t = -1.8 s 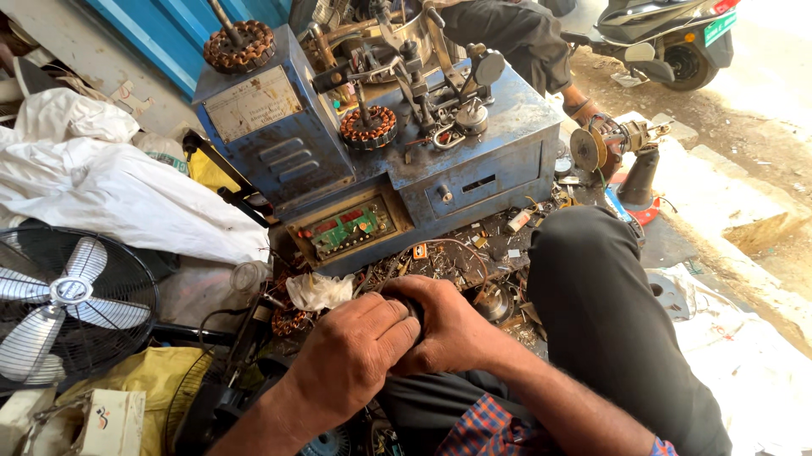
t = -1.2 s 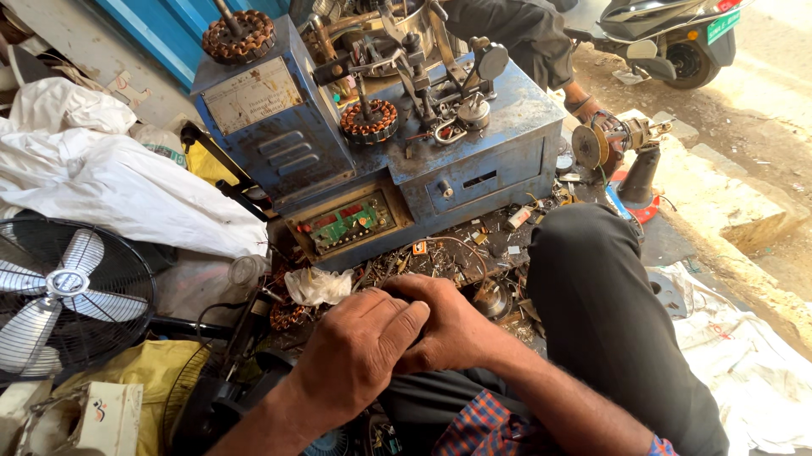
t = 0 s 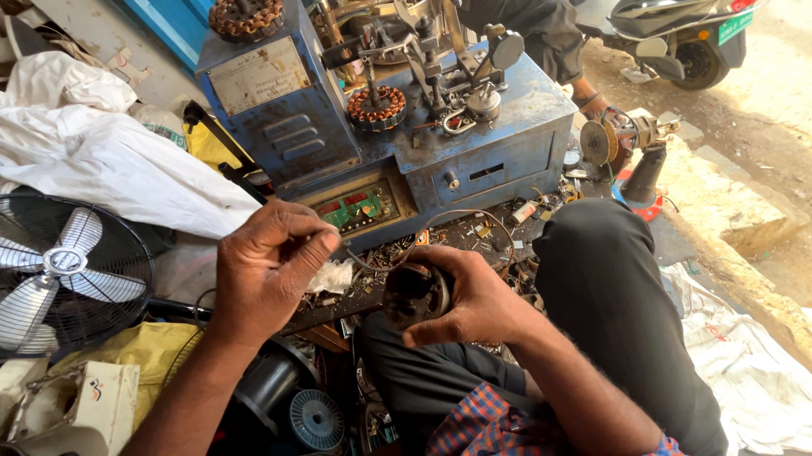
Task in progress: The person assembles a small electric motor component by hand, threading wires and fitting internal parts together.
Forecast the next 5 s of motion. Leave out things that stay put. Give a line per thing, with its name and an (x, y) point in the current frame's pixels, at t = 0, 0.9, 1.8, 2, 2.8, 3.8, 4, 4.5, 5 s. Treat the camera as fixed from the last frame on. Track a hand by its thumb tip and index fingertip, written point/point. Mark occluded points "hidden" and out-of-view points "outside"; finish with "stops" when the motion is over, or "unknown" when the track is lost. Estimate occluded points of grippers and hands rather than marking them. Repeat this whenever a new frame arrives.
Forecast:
small round motor stator with lead wires: (417, 295) (422, 278) (423, 266) (424, 271) (418, 289) (417, 318) (418, 316) (437, 319) (476, 353)
left hand: (334, 239)/(330, 236) (334, 239)/(327, 242) (323, 251)/(323, 249) (316, 243)/(317, 238) (350, 311)/(351, 232) (430, 379)/(415, 253) (430, 378)/(413, 252) (439, 389)/(419, 261) (461, 426)/(432, 268)
right hand: (408, 344)/(394, 275) (408, 326)/(409, 259) (410, 305)/(418, 237) (410, 312)/(412, 240) (411, 337)/(400, 263) (426, 370)/(392, 278) (428, 373)/(394, 278) (447, 371)/(419, 271) (478, 373)/(473, 285)

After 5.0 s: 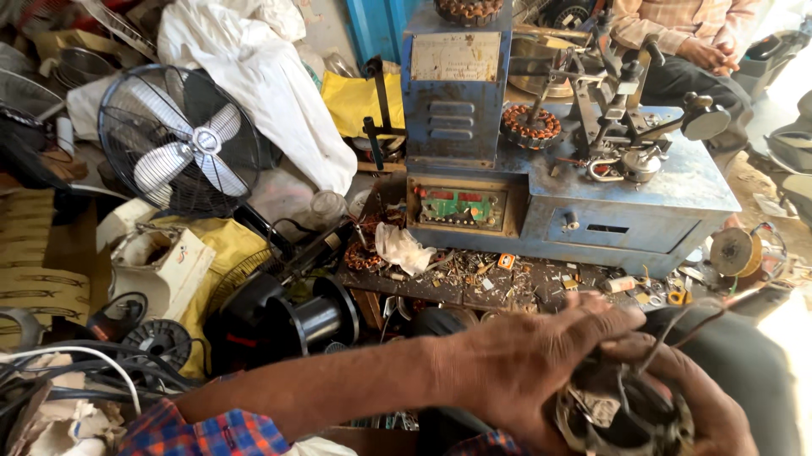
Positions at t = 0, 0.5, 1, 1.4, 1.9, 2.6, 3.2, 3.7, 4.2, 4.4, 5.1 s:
small round motor stator with lead wires: (622, 408) (582, 365) (522, 302) (520, 291) (522, 302) (539, 314) (566, 303) (528, 296) (544, 296) (550, 303) (546, 309)
left hand: outside/(632, 309) (567, 432)/(585, 302) (516, 360)/(540, 269) (523, 353)/(519, 243) (517, 368)/(537, 263) (568, 302)/(581, 276) (545, 276)/(539, 254) (465, 175)/(440, 187) (523, 276)/(531, 244) (534, 272)/(538, 261) (527, 333)/(546, 310)
right hand: (609, 426)/(622, 342) (565, 417)/(555, 312) (499, 340)/(511, 264) (514, 311)/(511, 266) (513, 344)/(513, 265) (500, 352)/(515, 271) (536, 345)/(559, 268) (501, 339)/(523, 263) (515, 337)/(541, 262) (518, 343)/(544, 265) (504, 349)/(531, 270)

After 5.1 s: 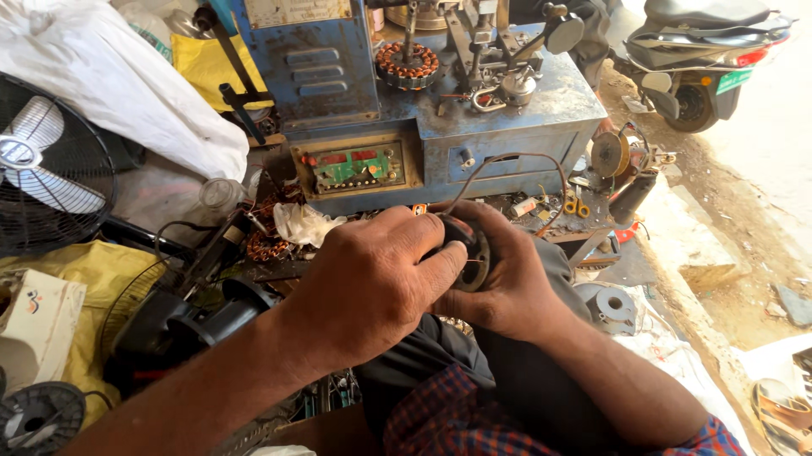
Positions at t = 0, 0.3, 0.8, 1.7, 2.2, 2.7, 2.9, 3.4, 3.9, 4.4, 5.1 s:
small round motor stator with lead wires: (457, 253) (456, 265) (456, 266) (449, 278) (451, 280) (453, 268) (454, 268) (450, 275) (447, 263) stops
left hand: (442, 285)/(455, 256) (449, 291)/(452, 274) (439, 292)/(455, 271) (440, 283)/(470, 259) (450, 294)/(487, 258) (452, 282)/(457, 262) (449, 272)/(454, 253) (446, 290)/(449, 270) (460, 333)/(467, 220) (445, 317)/(486, 240) (457, 306)/(489, 257)
right hand: (426, 307)/(434, 214) (423, 310)/(432, 223) (418, 314)/(431, 221) (416, 322)/(423, 227) (415, 322)/(418, 231) (421, 322)/(424, 222) (421, 322)/(424, 224) (413, 322)/(416, 234) (435, 309)/(419, 221) (426, 316)/(414, 240) (426, 314)/(423, 220)

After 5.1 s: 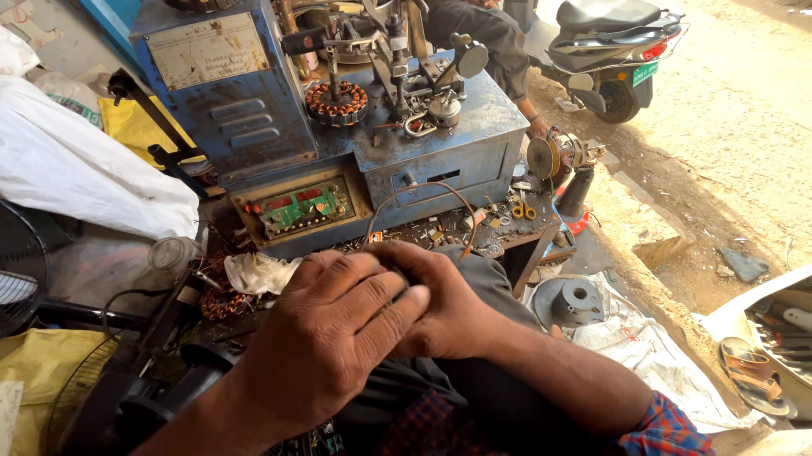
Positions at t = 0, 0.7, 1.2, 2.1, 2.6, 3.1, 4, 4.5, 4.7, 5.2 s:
small round motor stator with lead wires: (387, 291) (385, 296) (385, 295) (388, 288) (393, 284) (394, 285) (396, 284) (401, 285) (406, 282) (398, 282)
left hand: (395, 335)/(416, 283) (332, 257)/(334, 241) (309, 246)/(308, 238) (404, 374)/(419, 338) (379, 307)/(377, 283) (392, 331)/(395, 293) (391, 329)/(392, 288) (379, 319)/(379, 283) (386, 327)/(387, 277) (380, 321)/(386, 265)
right hand: (376, 347)/(360, 254) (381, 355)/(361, 258) (379, 351)/(367, 256) (385, 331)/(371, 248) (381, 343)/(369, 246) (384, 342)/(372, 248) stops

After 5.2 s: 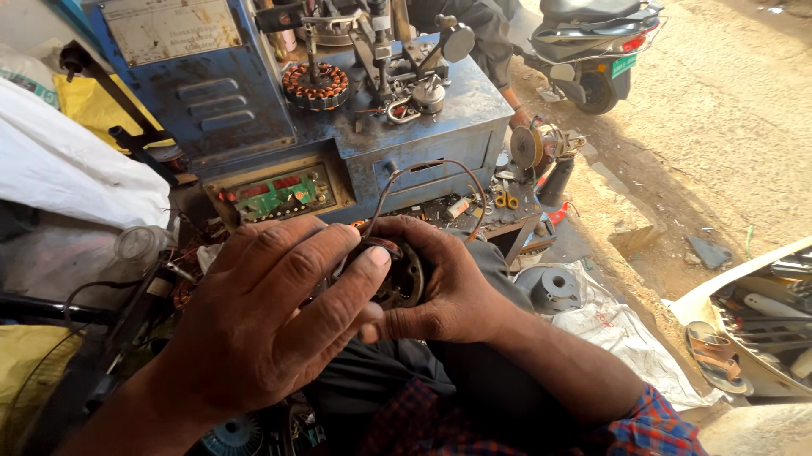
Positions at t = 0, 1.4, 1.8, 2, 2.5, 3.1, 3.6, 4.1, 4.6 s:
left hand: (368, 316)/(375, 257) (332, 305)/(346, 272) (352, 298)/(364, 268) (350, 298)/(362, 268) (348, 298)/(364, 268) (346, 303)/(359, 269) (348, 308)/(364, 272) (363, 326)/(379, 270) (386, 331)/(379, 269)

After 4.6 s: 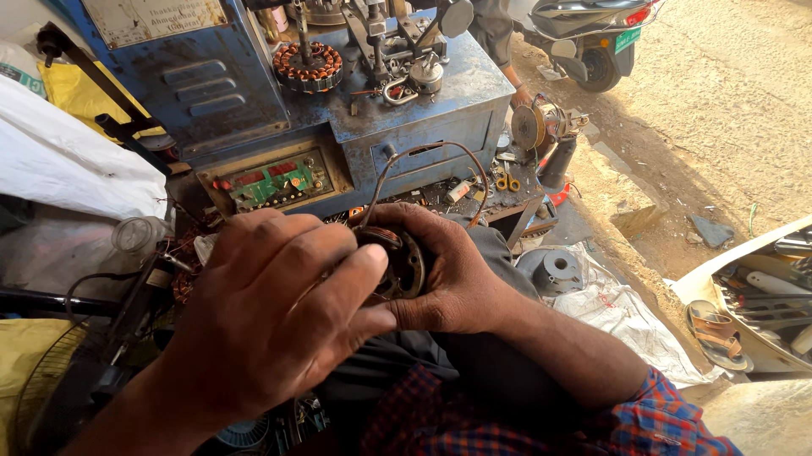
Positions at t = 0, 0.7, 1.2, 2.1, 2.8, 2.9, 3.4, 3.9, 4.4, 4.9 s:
small round motor stator with lead wires: (386, 265) (385, 263) (390, 266) (385, 273) (377, 289) (377, 287) (375, 282) (378, 282) (375, 282) (379, 273)
left hand: (384, 321)/(375, 258) (382, 340)/(399, 295) (400, 370)/(412, 324) (367, 326)/(385, 278) (370, 318)/(379, 272) (369, 320)/(376, 279) (369, 335)/(387, 272) (364, 312)/(379, 273) (374, 312)/(384, 276) (363, 326)/(385, 265)
right hand: (373, 323)/(359, 218) (379, 313)/(364, 217) (381, 321)/(364, 226) (367, 334)/(360, 234) (358, 345)/(339, 245) (360, 343)/(339, 244) (358, 332)/(343, 246) (360, 348)/(349, 242) (355, 340)/(339, 241) (362, 332)/(347, 233)

